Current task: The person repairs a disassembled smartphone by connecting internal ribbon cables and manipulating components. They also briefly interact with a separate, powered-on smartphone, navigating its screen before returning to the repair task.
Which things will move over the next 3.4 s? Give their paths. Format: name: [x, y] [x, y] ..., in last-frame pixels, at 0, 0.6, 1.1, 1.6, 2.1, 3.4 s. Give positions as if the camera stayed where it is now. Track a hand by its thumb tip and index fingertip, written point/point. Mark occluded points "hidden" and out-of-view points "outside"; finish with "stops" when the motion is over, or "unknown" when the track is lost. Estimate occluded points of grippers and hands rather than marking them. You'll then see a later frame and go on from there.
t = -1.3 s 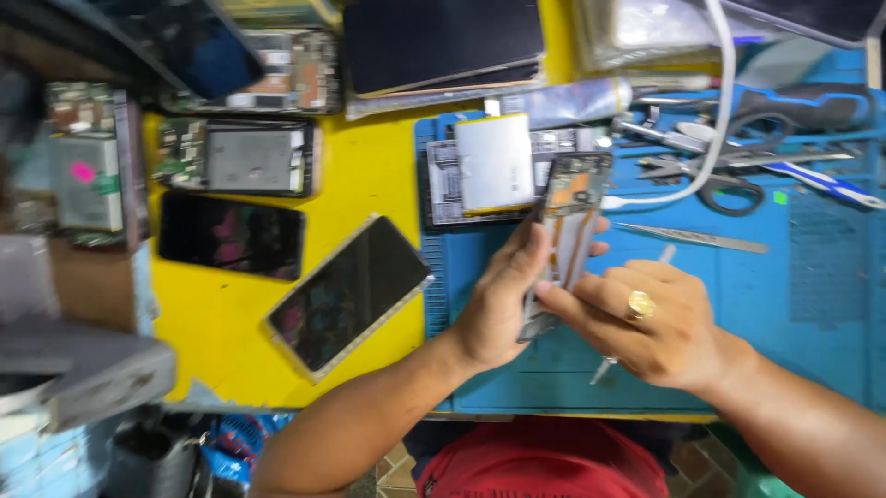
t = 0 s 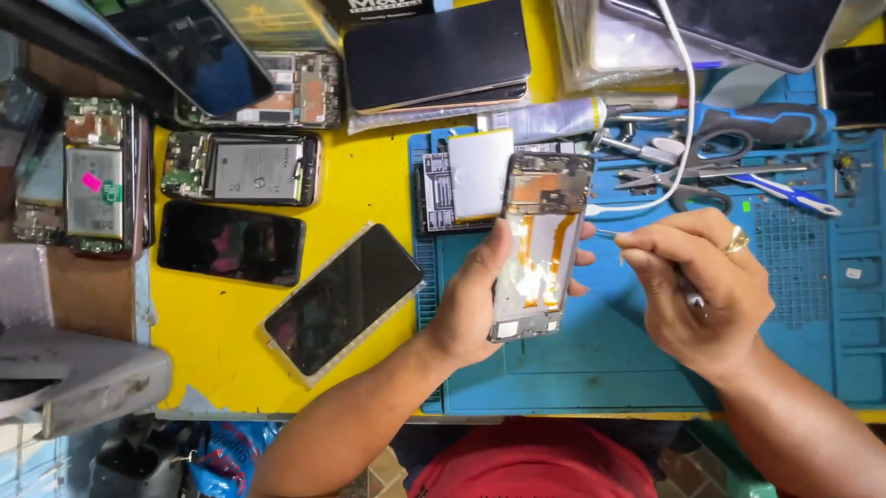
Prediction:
disassembled phone chassis with orange ribbon cables: [541, 246] [522, 230] [504, 227] [513, 239] [520, 244] [460, 195]
small silver precision screwdriver: [685, 289] [689, 268] [693, 242] [681, 211] [691, 203] hidden
left hand: [501, 224]/[575, 219] [472, 209]/[562, 191] [447, 204]/[547, 181] [460, 224]/[555, 192] [467, 234]/[561, 200] [395, 173]/[487, 146]
right hand: [637, 246]/[634, 241] [626, 226]/[615, 221] [671, 210]/[654, 240] [652, 186]/[663, 217] [657, 181]/[663, 196] [715, 125]/[718, 123]

